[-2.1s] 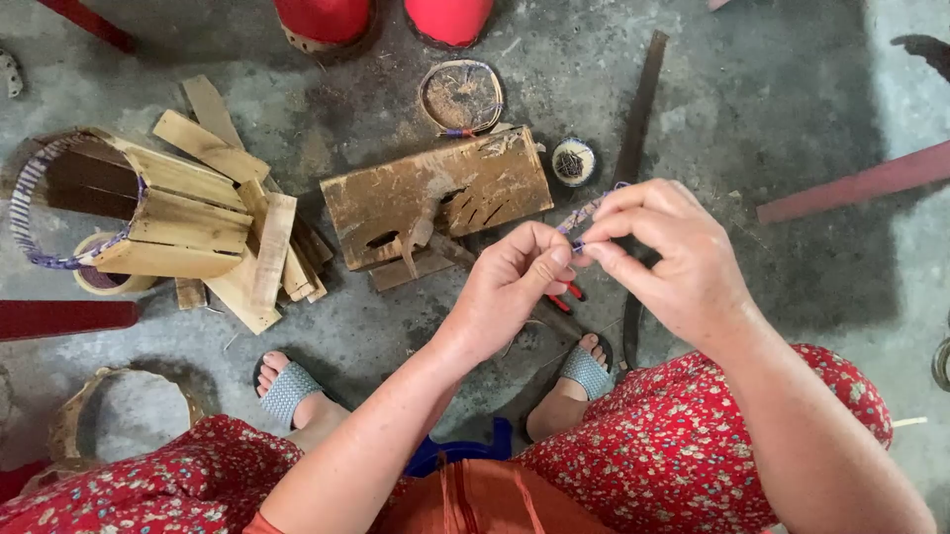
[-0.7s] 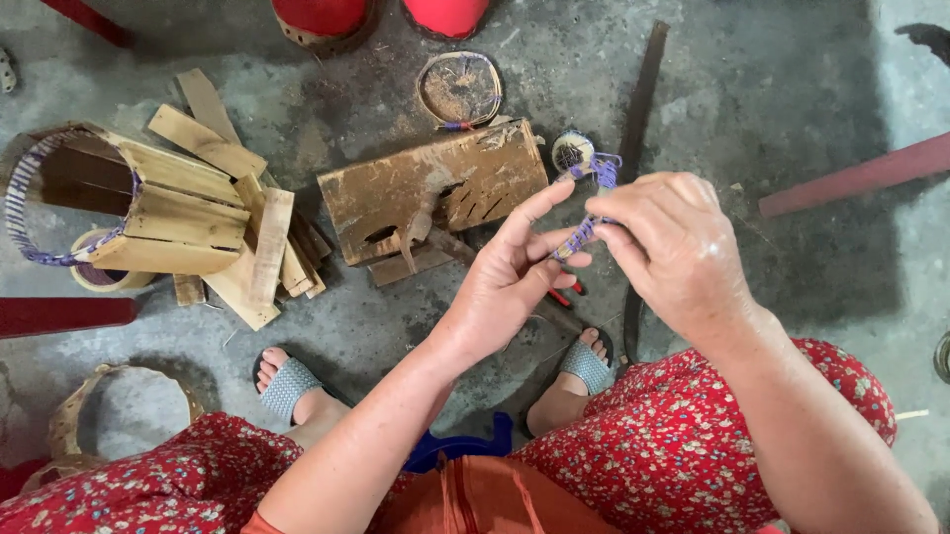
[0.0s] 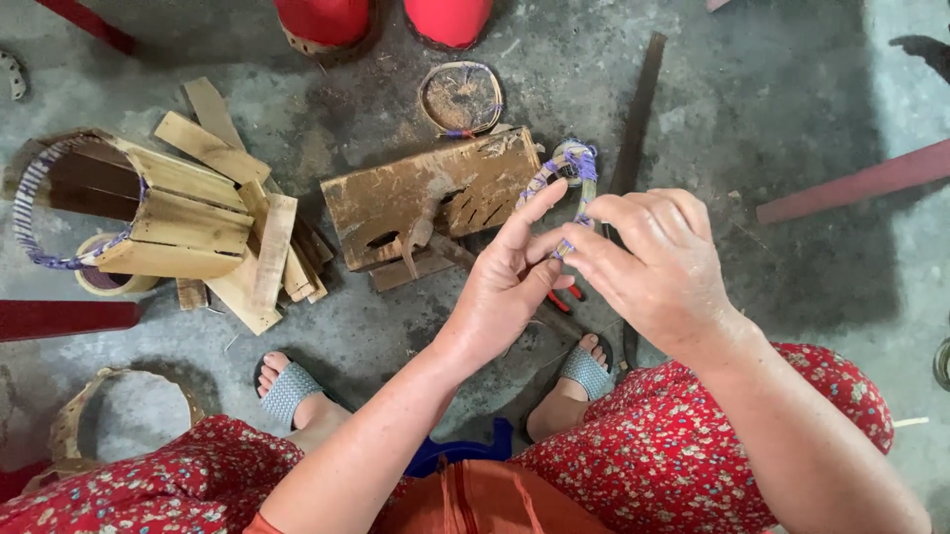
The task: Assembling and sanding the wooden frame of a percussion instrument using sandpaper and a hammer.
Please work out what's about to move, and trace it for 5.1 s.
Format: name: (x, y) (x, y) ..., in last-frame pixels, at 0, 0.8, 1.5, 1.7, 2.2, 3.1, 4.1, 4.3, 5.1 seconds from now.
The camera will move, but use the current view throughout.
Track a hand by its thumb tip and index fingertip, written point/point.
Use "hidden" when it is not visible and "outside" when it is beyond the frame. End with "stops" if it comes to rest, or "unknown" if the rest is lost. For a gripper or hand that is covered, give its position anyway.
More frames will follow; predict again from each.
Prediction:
bamboo hoop wrapped with purple string: (558, 202) (571, 208) (573, 203) (559, 198) (550, 201) (533, 189) (541, 197) stops
left hand: (558, 261)/(559, 181) (552, 245)/(550, 178) (545, 253)/(561, 213) (550, 254)/(563, 212) (553, 248)/(562, 216) (551, 245)/(553, 214) (560, 248)/(560, 221) (562, 246)/(560, 222) (552, 246)/(556, 213)
right hand: (573, 238)/(564, 218) (608, 232)/(597, 240) (607, 226)/(596, 228) (594, 258)/(590, 247) (582, 242)/(588, 250) (577, 232)/(571, 213) (571, 238)/(572, 229) (553, 243)/(558, 217) (563, 233)/(563, 217)

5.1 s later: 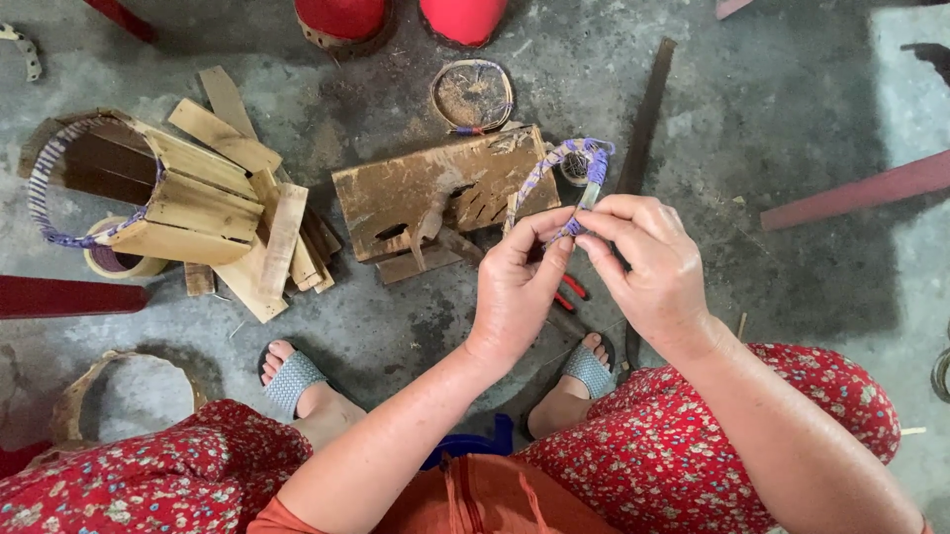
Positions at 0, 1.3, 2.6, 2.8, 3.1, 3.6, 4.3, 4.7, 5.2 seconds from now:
bamboo hoop wrapped with purple string: (558, 193) (599, 222) (519, 258) (501, 256) (443, 279) (425, 311) (452, 267) (458, 251) (469, 263)
left hand: (567, 244)/(573, 211) (582, 259)/(591, 226) (481, 264)/(508, 226) (470, 259)/(492, 225) (452, 243)/(472, 232) (467, 251)/(486, 250) (470, 228)/(490, 223) (474, 211)/(490, 206) (481, 212)/(499, 197)
right hand: (579, 231)/(580, 215) (603, 211)/(593, 207) (548, 242)/(511, 248) (538, 233)/(499, 231) (528, 237)/(490, 243) (513, 265)/(487, 262) (523, 223)/(507, 236) (516, 198)/(512, 211) (530, 213)/(517, 209)

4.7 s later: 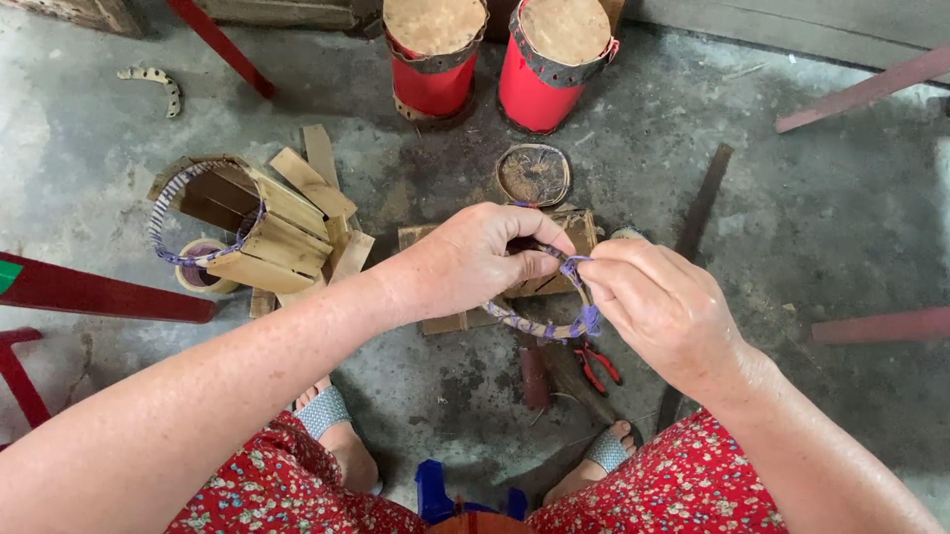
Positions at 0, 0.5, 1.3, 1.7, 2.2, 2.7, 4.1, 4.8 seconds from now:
bamboo hoop wrapped with purple string: (537, 292) (543, 305) (541, 313) (525, 316) (523, 314) (520, 324) (486, 342) (495, 339)
left hand: (556, 262)/(568, 261) (561, 264)/(575, 256) (557, 267)/(570, 263) (550, 290)/(560, 289) (542, 293)/(551, 289) (540, 300)/(546, 310) (529, 306)/(537, 317) (531, 303)/(541, 308)
right hand: (594, 256)/(588, 266) (602, 270)/(592, 265) (593, 270)/(572, 257) (629, 256)/(607, 240) (578, 303)/(556, 291) (559, 317)/(552, 318) (565, 323)/(538, 321) (562, 317)/(562, 317)

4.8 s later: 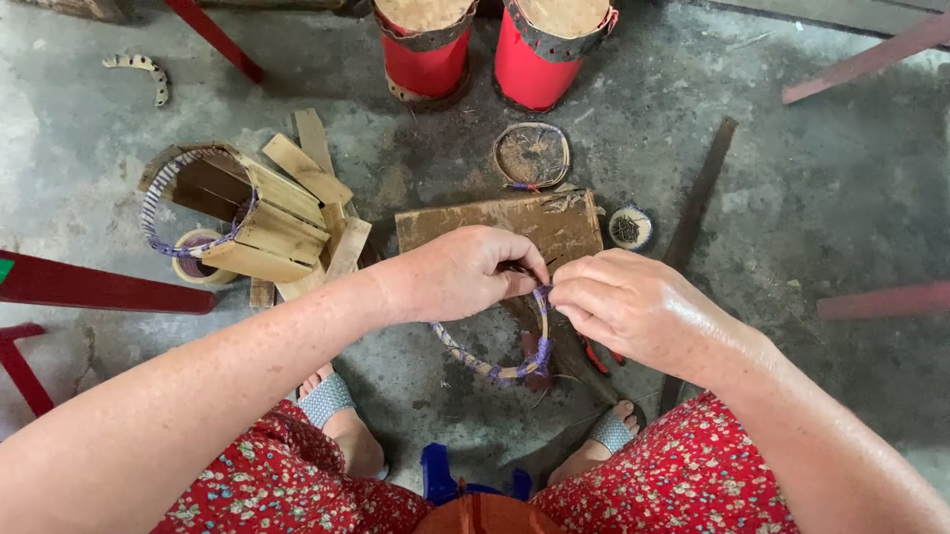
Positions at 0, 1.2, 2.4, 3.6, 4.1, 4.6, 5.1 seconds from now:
bamboo hoop wrapped with purple string: (491, 323) (539, 288) (535, 296) (543, 286) (532, 282) (566, 278) (612, 217)
left hand: (528, 285)/(538, 289) (544, 260)/(553, 251) (554, 272)/(560, 267) (551, 279)/(554, 275) (542, 246)/(527, 257) (536, 250)/(541, 213) (511, 170)/(525, 164)
right hand: (560, 299)/(561, 299) (584, 266)/(567, 265) (584, 282)/(572, 281) (583, 282)/(572, 280) (565, 294)/(566, 266) (612, 239)/(600, 222) (658, 228)/(639, 199)

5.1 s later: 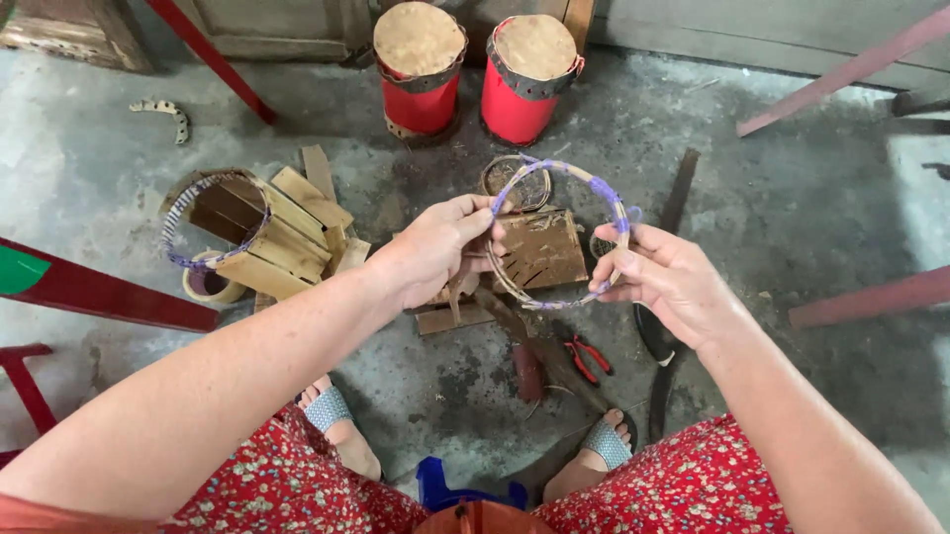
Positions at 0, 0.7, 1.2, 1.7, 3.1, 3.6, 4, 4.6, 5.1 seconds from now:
bamboo hoop wrapped with purple string: (558, 234) (546, 273) (403, 276) (495, 170) (497, 79) (497, 79) hidden hidden hidden
claw hammer with wooden handle: (531, 341) (531, 341) (531, 341) (531, 341) (531, 341) (515, 305) (528, 300) (538, 302) (541, 303)
short pale wooden slat: (352, 260) (352, 260) (352, 260) (352, 260) (352, 260) (352, 260) (334, 295) (338, 282) (335, 277)
left hand: (490, 208)/(502, 203) (456, 231)/(472, 209) (410, 243)/(425, 281) (241, 323)/(280, 276) (256, 312)/(291, 269) (290, 346)/(298, 323) (323, 325)/(319, 304) (337, 328)/(318, 289) (344, 317)/(334, 309)
right hand: (618, 254)/(602, 230) (628, 245)/(612, 224) (551, 206)/(542, 194) (552, 197)/(549, 196) (501, 359)/(516, 327) (545, 339)/(560, 342) (544, 332)/(561, 328) (542, 338)/(558, 317) (531, 319)/(546, 312)

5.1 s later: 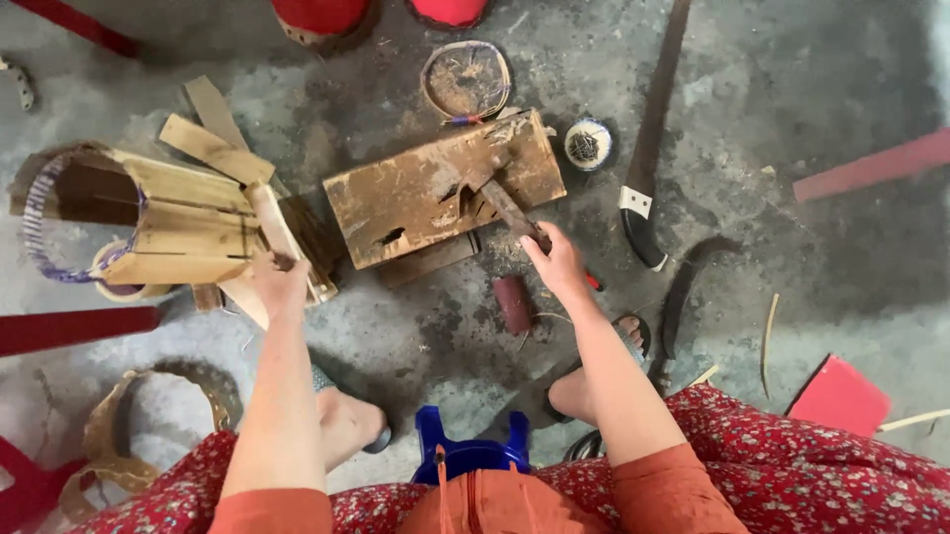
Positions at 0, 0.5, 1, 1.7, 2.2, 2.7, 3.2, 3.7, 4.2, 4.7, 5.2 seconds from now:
short pale wooden slat: (278, 230) (411, 200) (416, 205) stops
left hand: (307, 266)/(293, 259) (423, 219)/(402, 185) (429, 224)/(418, 187) (435, 225)/(425, 185) stops
right hand: (520, 240)/(535, 226) (524, 238)/(537, 223) (621, 173)/(622, 165) (600, 163)/(606, 159) (601, 172)/(603, 172) (612, 162)/(607, 155) (596, 187)/(592, 181) (592, 183)/(595, 178) (606, 161)/(602, 162) (611, 159)/(604, 157) (612, 172)/(611, 167)

